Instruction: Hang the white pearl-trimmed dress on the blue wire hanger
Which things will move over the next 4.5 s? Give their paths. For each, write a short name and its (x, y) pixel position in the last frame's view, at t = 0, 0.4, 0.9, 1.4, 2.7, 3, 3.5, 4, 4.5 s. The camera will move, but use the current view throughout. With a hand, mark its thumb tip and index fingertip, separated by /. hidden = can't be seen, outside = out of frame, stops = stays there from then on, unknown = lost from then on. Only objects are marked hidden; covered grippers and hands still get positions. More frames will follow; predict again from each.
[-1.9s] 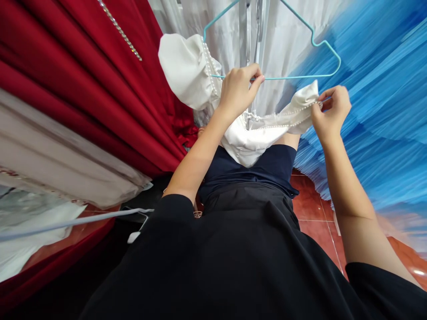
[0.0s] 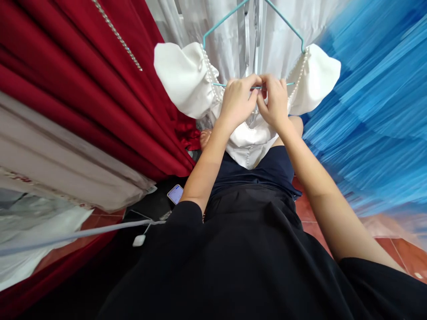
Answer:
white pearl-trimmed dress: (250, 139) (247, 134) (238, 126) (252, 132) (261, 140) (254, 142) (247, 143) (238, 147) (244, 152)
blue wire hanger: (255, 52) (255, 50) (253, 50) (235, 51) (232, 50) (243, 47) (254, 48) (259, 47) (262, 50)
left hand: (257, 89)/(264, 84) (211, 60)/(208, 50) unknown
right hand: (258, 91)/(254, 81) (251, 91)/(250, 91) (250, 80)/(254, 89) (250, 91)/(244, 88) (320, 97)/(319, 102) (267, 91)/(265, 76) (282, 86)/(272, 86) (282, 83)/(276, 88) (274, 87)/(269, 90)

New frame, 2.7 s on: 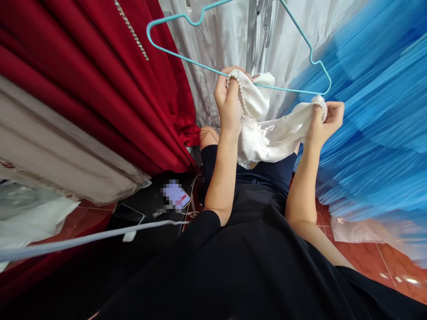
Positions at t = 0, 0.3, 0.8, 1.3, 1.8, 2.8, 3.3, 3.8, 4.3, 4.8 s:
white pearl-trimmed dress: (264, 140) (257, 142) (249, 142) (240, 146) (246, 151) (256, 151) (258, 133) (253, 140) stops
blue wire hanger: (243, 48) (254, 46) (265, 48) (270, 48) (272, 51) (270, 53) (263, 53) (259, 53) (262, 51) (263, 52)
left hand: (230, 69)/(240, 72) (238, 75)/(255, 72) (210, 84)/(211, 82) (165, 20)/(156, 7) (212, 27)/(221, 16) (230, 70)/(241, 83) (217, 59)/(234, 80) (221, 65)/(231, 82) (220, 63)/(236, 80) (235, 80)/(242, 88)
right hand: (324, 103)/(322, 108) (275, 93)/(273, 77) (290, 88)/(278, 87) (289, 86)/(282, 91) (281, 89)/(276, 92) (296, 92)/(299, 84) (357, 48)/(367, 44) (308, 71)/(306, 72) (280, 69)/(262, 77) (270, 77)/(267, 89)

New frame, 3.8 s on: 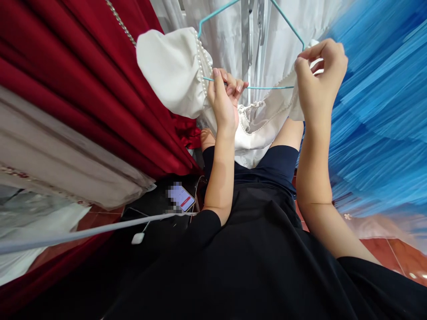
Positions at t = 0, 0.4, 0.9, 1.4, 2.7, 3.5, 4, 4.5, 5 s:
white pearl-trimmed dress: (252, 140) (253, 143) (250, 142) (251, 138) (256, 145) (262, 140) (255, 141) (251, 137) (246, 143)
blue wire hanger: (252, 52) (256, 49) (257, 50) (264, 47) (245, 52) (242, 48) (258, 46) (268, 44) (288, 43)
left hand: (215, 67)/(226, 82) (214, 64)/(231, 80) (230, 80)/(239, 88) (204, 56)/(203, 34) (219, 72)/(226, 72) (222, 73)/(227, 72) (231, 73)/(234, 74) (233, 86)/(235, 85) (174, 62)/(178, 53)
right hand: (304, 66)/(301, 67) (275, 66)/(258, 75) (265, 75)/(264, 87) (267, 77)/(270, 91) (315, 72)/(310, 78) (348, 92)/(343, 88) (272, 84)/(270, 74) (282, 79)/(280, 78) (299, 74)/(287, 71)

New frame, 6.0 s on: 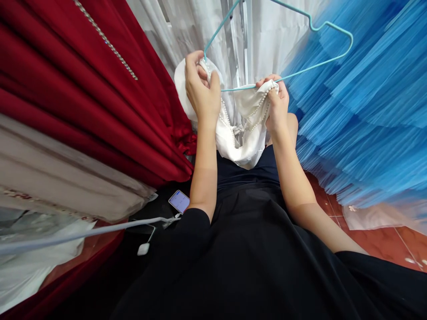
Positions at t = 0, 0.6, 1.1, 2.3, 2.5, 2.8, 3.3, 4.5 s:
white pearl-trimmed dress: (244, 149) (248, 144) (248, 146) (244, 136) (244, 136) (245, 136) (241, 135) (236, 130)
blue wire hanger: (260, 50) (258, 51) (242, 52) (235, 51) (236, 53) (237, 54) (236, 53) (240, 51)
left hand: (211, 76)/(205, 58) (215, 88)/(223, 84) (200, 78)/(206, 82) (195, 75)/(201, 83) (197, 78)/(203, 83) (196, 75)/(203, 83) (201, 79)/(206, 85) (156, 49)/(157, 27)
right hand: (272, 83)/(265, 80) (265, 81)/(259, 81) (293, 93)/(291, 92) unknown

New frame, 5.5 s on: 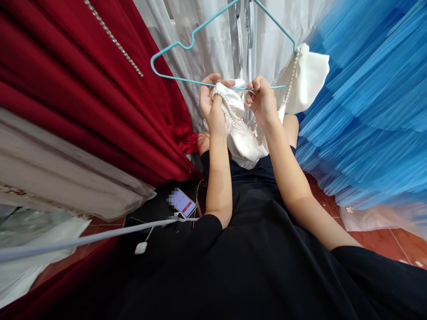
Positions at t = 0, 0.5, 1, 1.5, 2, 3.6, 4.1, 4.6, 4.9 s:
white pearl-trimmed dress: (247, 140) (249, 145) (252, 142) (252, 142) (245, 142) (233, 149) (230, 148) (232, 148) (236, 149)
blue wire hanger: (240, 52) (231, 53) (229, 51) (239, 51) (232, 52) (240, 48) (242, 45) (244, 47) (245, 47)
left hand: (222, 85)/(218, 79) (206, 79)/(207, 78) (205, 76)/(200, 78) (208, 80)/(206, 77) (212, 86)/(207, 82) (152, 69)/(154, 59) (127, 51)/(135, 41) (141, 39)/(140, 27) (153, 54)/(166, 37)
right hand: (254, 78)/(257, 88) (277, 74)/(280, 67) (313, 55)/(304, 61) (329, 89)/(328, 85) (251, 90)/(244, 89) (259, 82)/(256, 88) (259, 80)/(255, 88) (262, 81)/(258, 89) (259, 81)/(257, 91)

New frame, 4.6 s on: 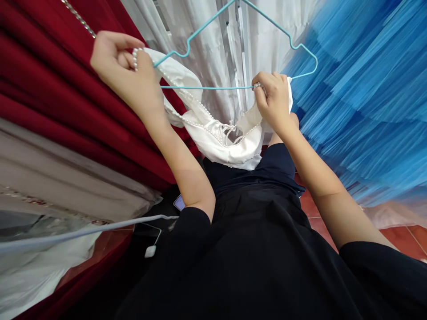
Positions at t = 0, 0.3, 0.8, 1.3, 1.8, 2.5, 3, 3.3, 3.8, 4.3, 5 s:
white pearl-trimmed dress: (231, 151) (234, 151) (240, 151) (246, 149) (252, 142) (252, 133) (251, 137) (249, 140) (246, 144) (242, 139) (242, 132)
blue wire hanger: (235, 53) (236, 53) (241, 56) (242, 55) (240, 56) (240, 55) (242, 53) (239, 57) (237, 62) (236, 57) (242, 53)
left hand: (138, 56)/(137, 46) (151, 68)/(161, 51) (188, 55)/(192, 47) (247, 81)/(251, 91) (253, 77)/(246, 100) (251, 80)/(242, 100) (255, 83)/(245, 99) (252, 85)/(246, 98) (240, 91)/(242, 103) (202, 68)/(201, 52) (175, 69)/(180, 54)
right hand: (255, 84)/(252, 92) (252, 85)/(251, 94) (252, 89)/(250, 94) (251, 89)/(247, 92) (317, 90)/(320, 87) (321, 56)/(331, 53) (303, 39)/(310, 36) (266, 62)/(261, 57) (242, 96)/(243, 101) (242, 97)/(241, 97) (249, 93)/(249, 93)

